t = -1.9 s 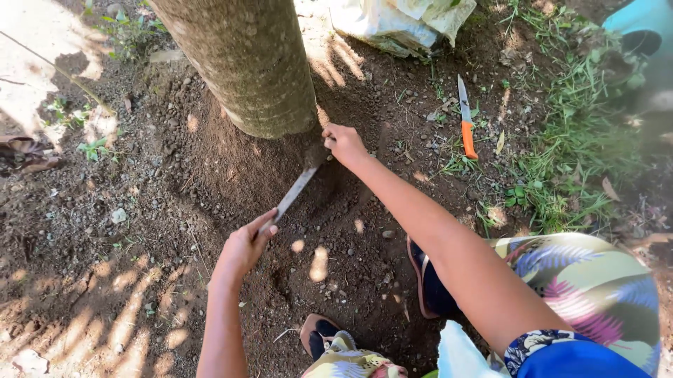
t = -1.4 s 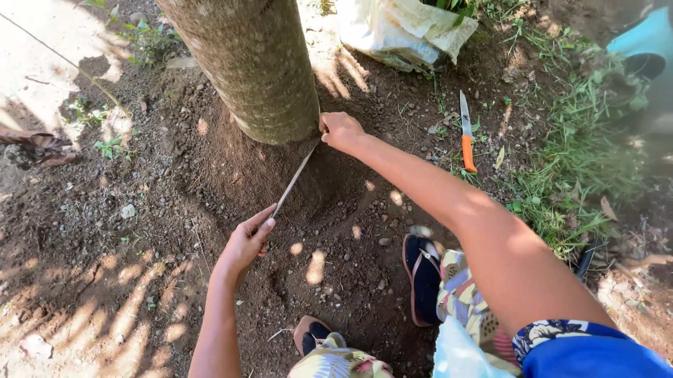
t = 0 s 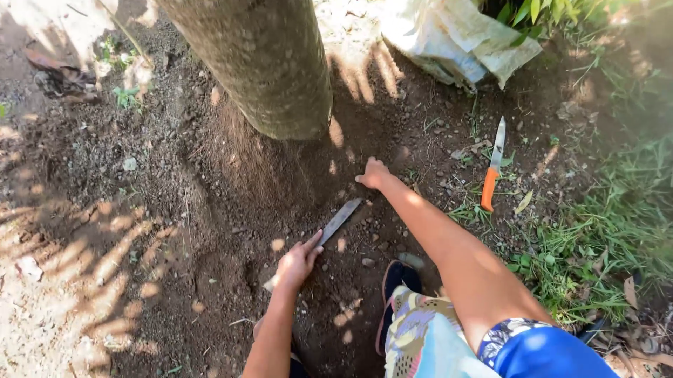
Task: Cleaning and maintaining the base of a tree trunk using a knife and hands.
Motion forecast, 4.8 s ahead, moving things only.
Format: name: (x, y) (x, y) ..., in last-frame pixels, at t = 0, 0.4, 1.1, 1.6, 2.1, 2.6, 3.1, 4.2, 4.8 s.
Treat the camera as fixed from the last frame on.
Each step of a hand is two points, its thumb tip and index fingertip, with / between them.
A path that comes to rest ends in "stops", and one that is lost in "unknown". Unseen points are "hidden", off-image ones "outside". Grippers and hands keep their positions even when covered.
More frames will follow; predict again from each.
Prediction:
long machete with wooden handle: (326, 233) (307, 226) (308, 221) (329, 240) (318, 221) (314, 211) (328, 240) (316, 198) (291, 240)
left hand: (319, 249)/(319, 230) (298, 247)/(301, 230) (295, 244)/(294, 228) (325, 254)/(324, 236) (315, 236)/(312, 218) (303, 236)/(302, 219) (325, 257)/(324, 242) (314, 229)/(308, 212) (280, 260)/(278, 243)
right hand: (356, 180)/(373, 160) (341, 157)/(342, 150) (370, 169)/(380, 154) (360, 175)/(376, 162) (350, 153)/(351, 146) (372, 157)/(378, 145) (373, 174)/(382, 164) (347, 137)/(342, 115) (371, 181)/(374, 165)

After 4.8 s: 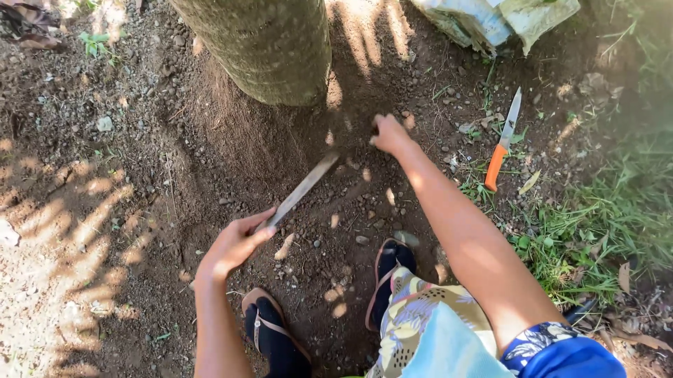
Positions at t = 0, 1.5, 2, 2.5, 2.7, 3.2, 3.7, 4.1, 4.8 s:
long machete with wooden handle: (286, 206) (332, 175) (329, 148) (304, 181) (293, 214) (333, 205) (353, 184) (333, 143) (308, 196)
left hand: (275, 226)/(272, 209) (334, 202)/(321, 178) (332, 163)/(331, 149) (298, 207)/(290, 193) (286, 233)/(280, 216) (332, 219)/(322, 206) (358, 195)/(344, 186) (345, 159)/(338, 151) (301, 213)/(296, 203)
right hand: (372, 142)/(376, 125) (365, 101)/(368, 98) (346, 65)/(344, 31) (389, 111)/(394, 96) (387, 135)/(395, 114) (381, 131)/(392, 116) (378, 124)/(386, 119) (374, 55)/(366, 52) (391, 83)/(392, 85)

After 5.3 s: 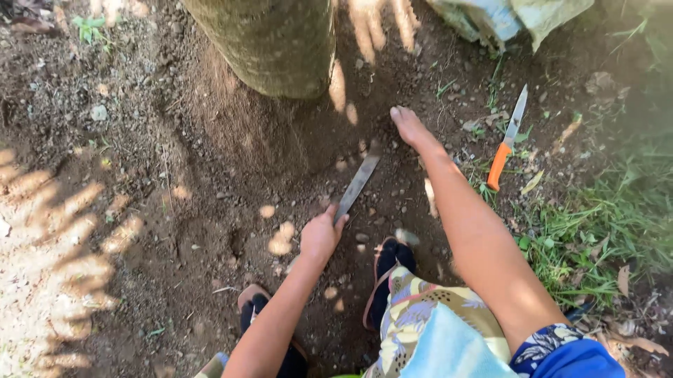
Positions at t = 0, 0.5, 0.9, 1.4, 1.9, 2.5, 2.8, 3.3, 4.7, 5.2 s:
long machete with wooden handle: (348, 198) (365, 169) (346, 148) (337, 124) (293, 159) (222, 230) (292, 210) (331, 177) (348, 178) (328, 127)
left hand: (346, 213)/(336, 203) (367, 180)/(356, 174) (352, 162)/(339, 150) (339, 131)/(342, 125) (295, 184)/(283, 154) (224, 242)/(211, 234) (297, 218)/(286, 215) (343, 189)/(328, 185) (349, 193)/(346, 172) (337, 136)/(327, 118)
right hand: (392, 108)/(393, 110) (399, 104)/(394, 109) (385, 64)/(376, 64) (388, 63)/(387, 62) (373, 57)/(363, 60) (380, 138)/(394, 115) (374, 142)/(390, 130) (371, 105)/(381, 109) (374, 135)/(394, 116) (360, 65)/(356, 41)

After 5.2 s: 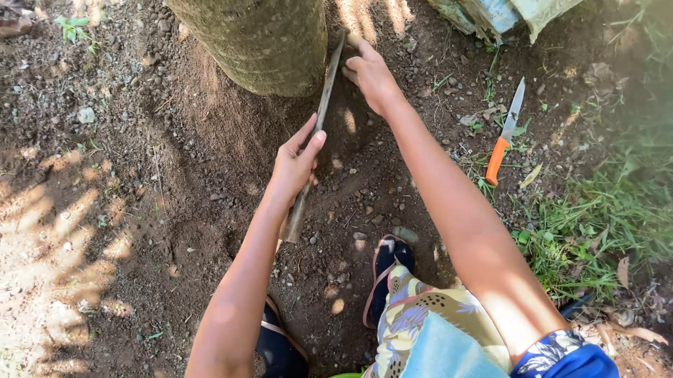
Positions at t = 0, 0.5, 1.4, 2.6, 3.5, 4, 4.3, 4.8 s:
long machete with wooden handle: (318, 128) (297, 201) (363, 168) (300, 162) (206, 234) (232, 234) (269, 229) (305, 211)
left hand: (326, 137)/(316, 118) (294, 224)/(292, 199) (366, 183)/(358, 163) (298, 174)/(298, 158) (216, 246)/(219, 219) (240, 242)/(249, 218) (268, 241)/(273, 220) (311, 216)/(312, 192)
right hand: (348, 61)/(344, 35) (381, 84)/(383, 65) (383, 109)/(391, 100) (371, 92)/(374, 84) (365, 159)/(376, 151) (372, 154)/(388, 135) (364, 161)/(384, 136) (363, 149)/(373, 139)

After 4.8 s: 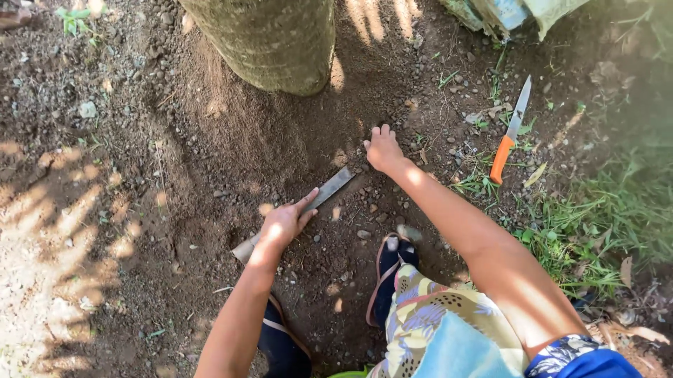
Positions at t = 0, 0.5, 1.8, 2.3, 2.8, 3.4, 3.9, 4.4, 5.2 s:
long machete with wooden handle: (308, 206) (303, 186) (312, 210) (349, 183) (348, 172) (299, 158) (235, 140) (232, 121) (234, 225)
left hand: (314, 211)/(315, 187) (311, 198)/(308, 176) (314, 219)/(314, 195) (352, 196)/(345, 174) (354, 183)/(343, 158) (307, 180)/(302, 154) (247, 158)/(243, 131) (246, 132)/(237, 127) (220, 247)/(218, 236)
right hand: (366, 143)/(376, 133) (374, 121)/(369, 124) (391, 111)/(406, 89) (386, 114)/(400, 96) (384, 99)/(384, 102) (354, 76)/(347, 56) (350, 83)/(335, 50) (346, 93)/(342, 88) (325, 182)/(328, 183)

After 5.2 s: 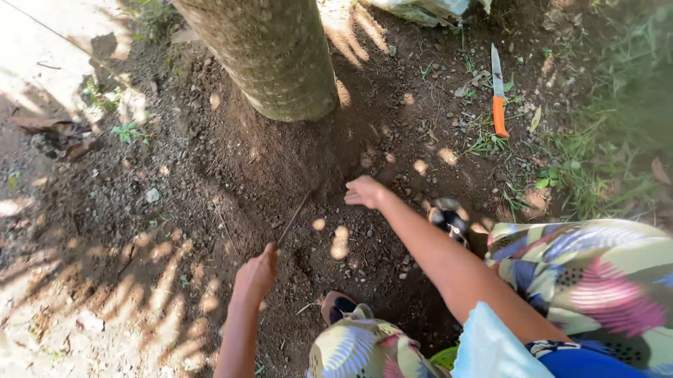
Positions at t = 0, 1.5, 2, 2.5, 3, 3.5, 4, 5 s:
long machete with wooden handle: (284, 233) (208, 215) (240, 193) (234, 163) (215, 226) (268, 245) (327, 242) (320, 192)
left hand: (278, 253)/(272, 249) (214, 225)/(197, 209) (246, 198)/(222, 180) (256, 201)/(227, 168) (228, 240)/(206, 225) (281, 281)/(264, 250) (330, 288)/(318, 251) (317, 224)/(314, 198)
right hand: (345, 186)/(347, 189) (317, 155)/(320, 155) (300, 181)/(310, 191) (297, 159)/(306, 171) (309, 142)/(311, 146) (333, 191)/(351, 181) (346, 184)/(358, 183) (328, 67)/(338, 74)

